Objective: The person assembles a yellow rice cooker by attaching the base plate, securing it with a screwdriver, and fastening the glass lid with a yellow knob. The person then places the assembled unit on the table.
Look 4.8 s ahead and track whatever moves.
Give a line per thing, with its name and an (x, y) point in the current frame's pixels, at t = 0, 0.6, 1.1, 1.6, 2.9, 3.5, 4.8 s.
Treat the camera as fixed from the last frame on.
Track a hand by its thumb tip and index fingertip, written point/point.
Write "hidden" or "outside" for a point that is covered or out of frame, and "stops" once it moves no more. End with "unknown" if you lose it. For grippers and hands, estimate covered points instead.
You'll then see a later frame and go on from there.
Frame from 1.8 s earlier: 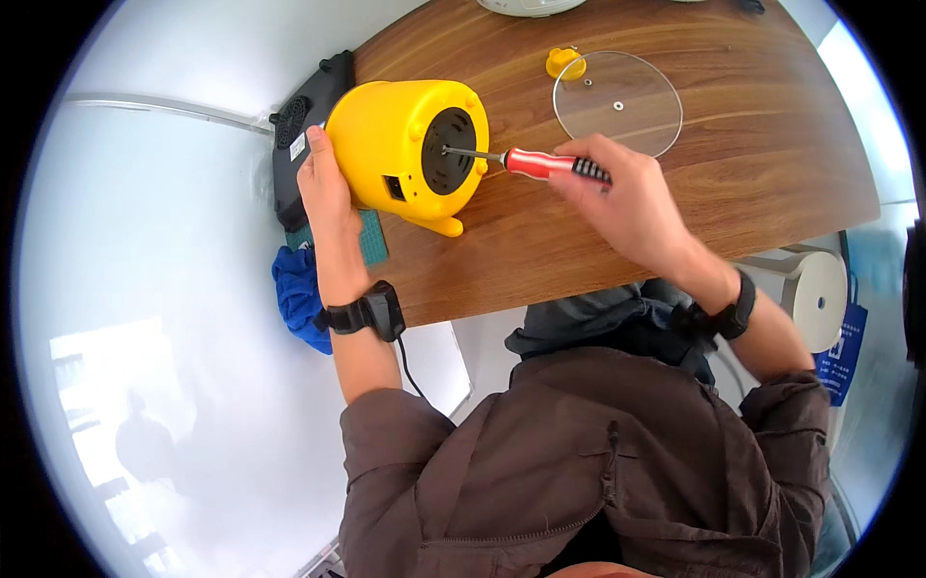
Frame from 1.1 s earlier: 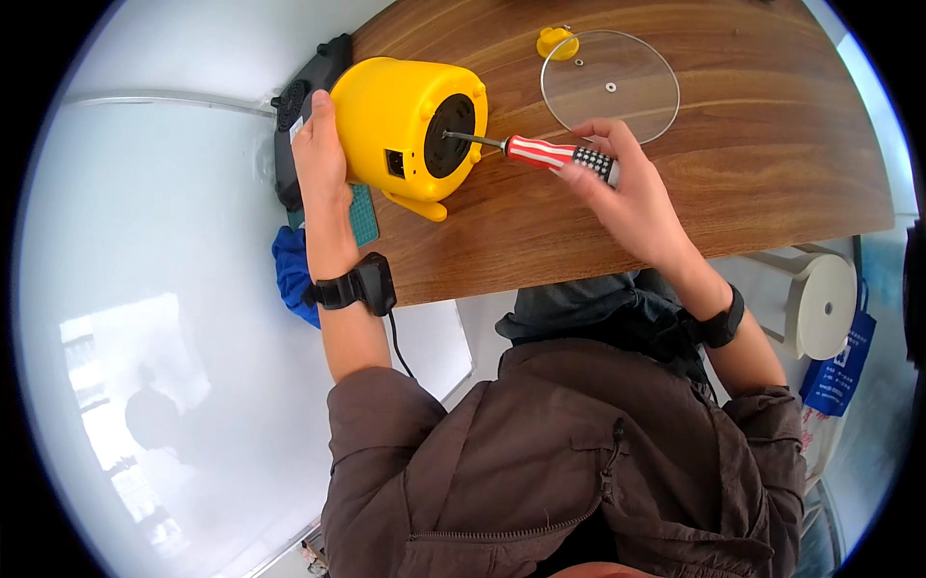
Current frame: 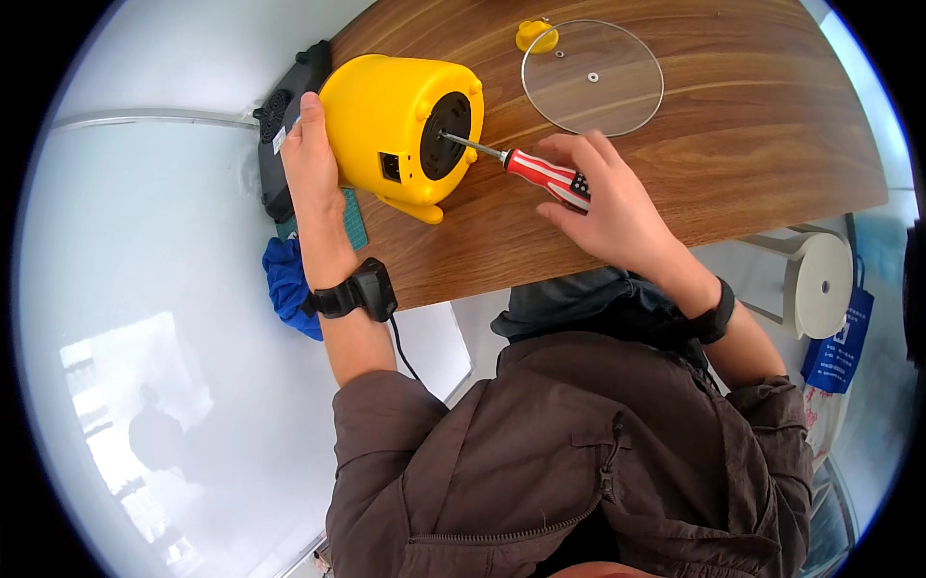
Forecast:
yellow cooker pot: (402, 127) (402, 129) (387, 121) (385, 73) (420, 94) (396, 84) (388, 80)
stars-and-stripes screwdriver: (531, 168) (530, 172) (548, 184) (681, 111) (687, 71) (693, 77) (678, 71)
glass lid: (593, 77) (593, 77) (593, 77) (593, 77) (593, 77) (593, 77) (608, 98)
left hand: (306, 96)/(342, 102) (309, 97)/(342, 101) (283, 107)/(323, 107) (396, 95)/(369, 130) (330, 137)/(326, 102) (331, 128)/(318, 119) (562, 74)/(558, 59)
right hand: (546, 191)/(547, 139) (536, 190)/(544, 160) (555, 203)/(544, 186) (669, 135)/(682, 112) (704, 96)/(714, 68) (708, 105)/(717, 67) (622, 39)/(617, 41)

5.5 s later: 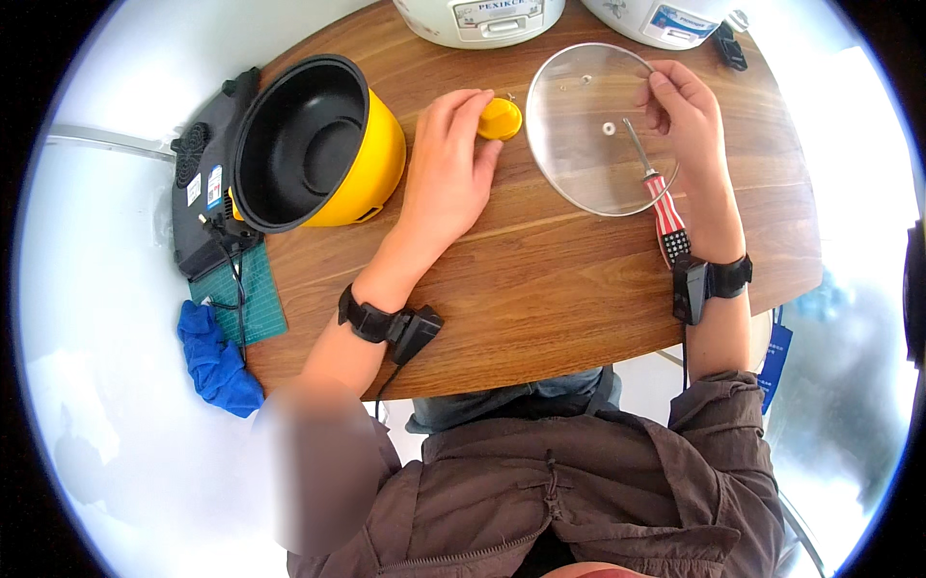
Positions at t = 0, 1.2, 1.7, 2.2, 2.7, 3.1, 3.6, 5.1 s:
glass lid: (608, 129) (547, 158) (551, 143) (550, 152) (576, 179) (549, 142) (511, 118) (534, 121)
yellow lid knob: (498, 118) (534, 158) (550, 140) (550, 152) (572, 179) (545, 144) (507, 119) (523, 121)
small metal screw: (512, 98) (512, 98) (512, 98) (512, 98) (524, 106) (534, 113) (546, 121) (533, 123)
left hand: (488, 136)/(497, 96) (518, 159)/(528, 131) (443, 129)/(540, 118) (521, 161)/(544, 133) (527, 177)/(584, 152) (502, 152)/(546, 120) (491, 143)/(501, 102) (513, 158)/(509, 101)
right hand: (652, 74)/(635, 70) (599, 91)/(579, 92) (609, 87)/(594, 88) (601, 87)/(582, 85) (542, 112)/(526, 91) (532, 95)/(528, 90) (555, 121)/(553, 110) (535, 123)/(549, 116)

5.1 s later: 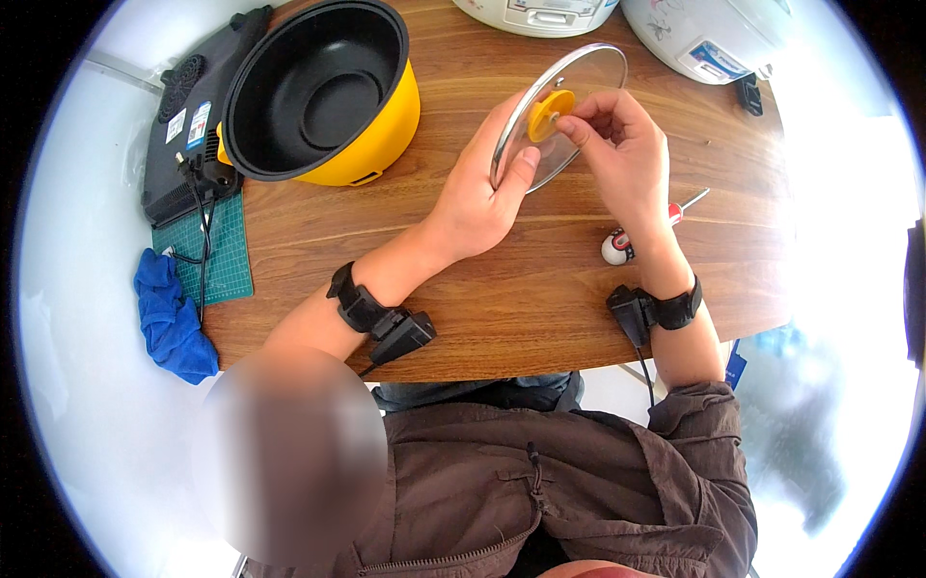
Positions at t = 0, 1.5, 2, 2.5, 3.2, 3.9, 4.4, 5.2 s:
stars-and-stripes screwdriver: (666, 218) (659, 229) (707, 61) (594, 59) (589, 59) (569, 53) (581, 63) (587, 65)
glass lid: (558, 117) (539, 114) (534, 115) stops
yellow lid knob: (548, 114) (537, 113) (532, 112) stops
small metal screw: (556, 118) (541, 112) (535, 114) stops
left hand: (533, 150)/(542, 92) (513, 127)/(545, 101) (507, 126)/(540, 103) stops
right hand: (560, 119)/(574, 116) (644, 259)/(631, 219) unknown

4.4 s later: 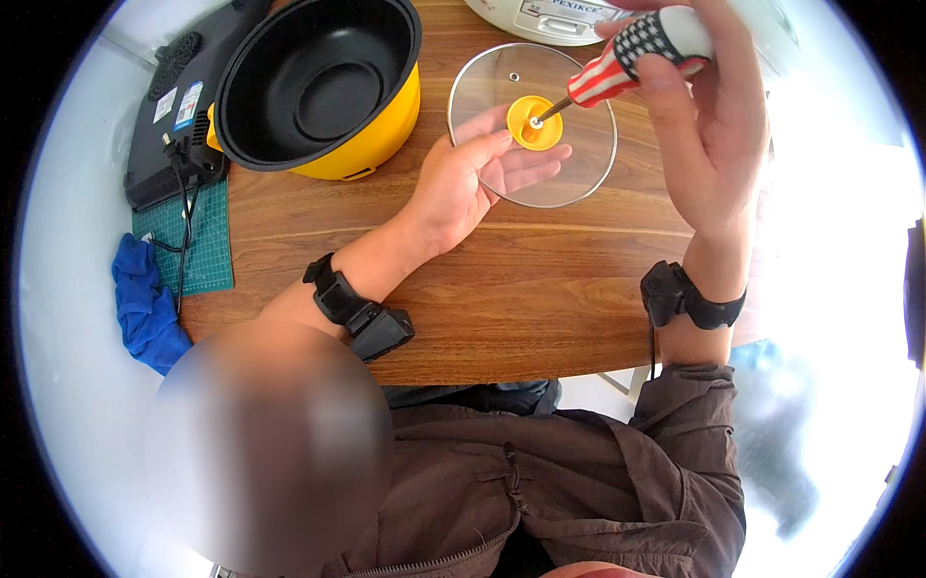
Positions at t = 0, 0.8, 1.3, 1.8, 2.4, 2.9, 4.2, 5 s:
stars-and-stripes screwdriver: (603, 78) (609, 79) (606, 87) (598, 88) (605, 93) (609, 99) (588, 96) (652, 135)
left hand: (505, 127)/(543, 112) (505, 129)/(538, 111) (510, 130)/(543, 110) (507, 132)/(538, 109) (508, 134)/(540, 110) (510, 132)/(540, 111) (502, 136)/(528, 111) (520, 162)/(528, 95)
right hand: (608, 63)/outside (636, 66)/outside (657, 68)/outside (635, 70)/outside (623, 64)/outside (616, 71)/outside (592, 36)/outside (790, 161)/(791, 113)

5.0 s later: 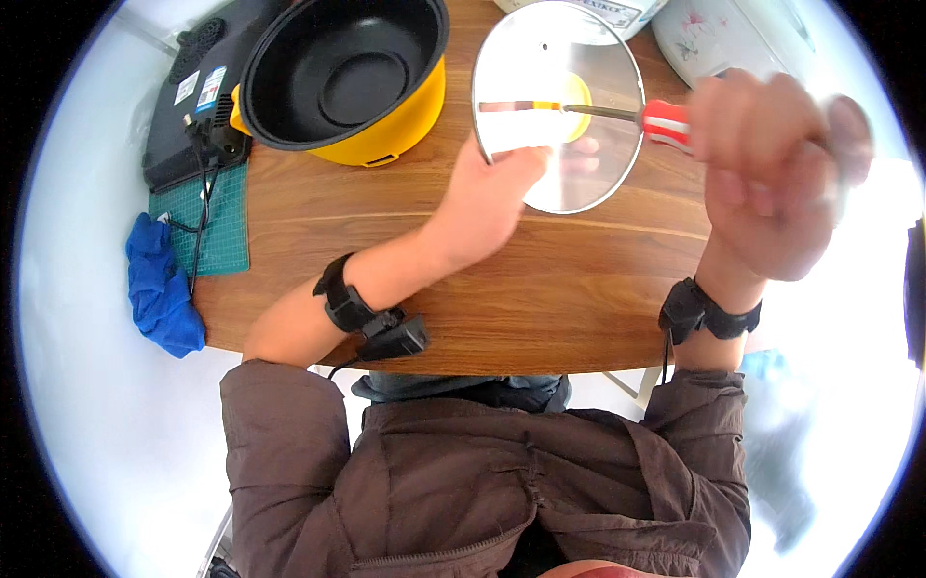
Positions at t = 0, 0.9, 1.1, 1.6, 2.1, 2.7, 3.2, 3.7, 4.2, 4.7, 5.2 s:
yellow cooker pot: (343, 75) (343, 75) (343, 75) (343, 75) (343, 75) (343, 75) (343, 75) (365, 44) outside outside outside
stars-and-stripes screwdriver: (677, 126) (764, 123) (745, 87) (799, 153) (810, 133) (794, 134) (810, 206) (691, 114) (732, 105) (698, 111) (594, 160)
glass lid: (557, 108) (590, 51) (584, 3) outside (344, 52) (349, 49) (353, 47) (357, 20) outside outside outside
yellow lid knob: (564, 107) (543, 41) outside outside (318, 34) (327, 31) (326, 26) (338, 3) outside outside outside
left hand: (544, 154)/(554, 90) (586, 164)/(529, 17) (553, 109)/outside unknown
right hand: (808, 159)/(808, 108) (890, 174)/(887, 165) (876, 145)/(856, 127) unknown

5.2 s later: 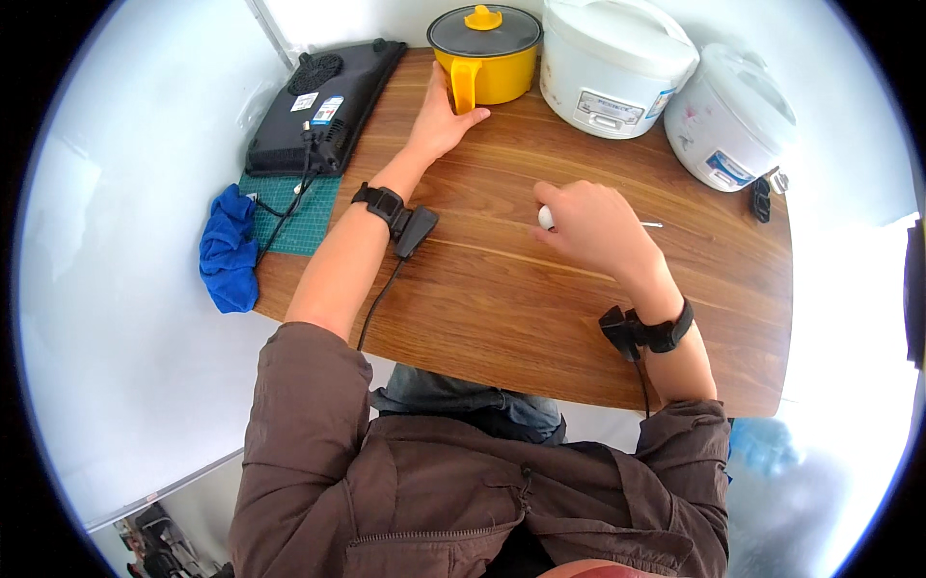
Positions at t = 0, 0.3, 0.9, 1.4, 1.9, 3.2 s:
stars-and-stripes screwdriver: (596, 221) (593, 218) (577, 203) stops
left hand: (488, 111)/(443, 61) (481, 105)/(452, 68) (476, 106)/(455, 78) (480, 112)/(458, 79) (478, 108)/(459, 84) (466, 94)/(455, 84)
right hand: (538, 227)/(555, 209) (535, 227)/(554, 205) (532, 218)/(547, 197) (530, 219)/(542, 191) (530, 226)/(536, 188) (529, 225)/(534, 188)

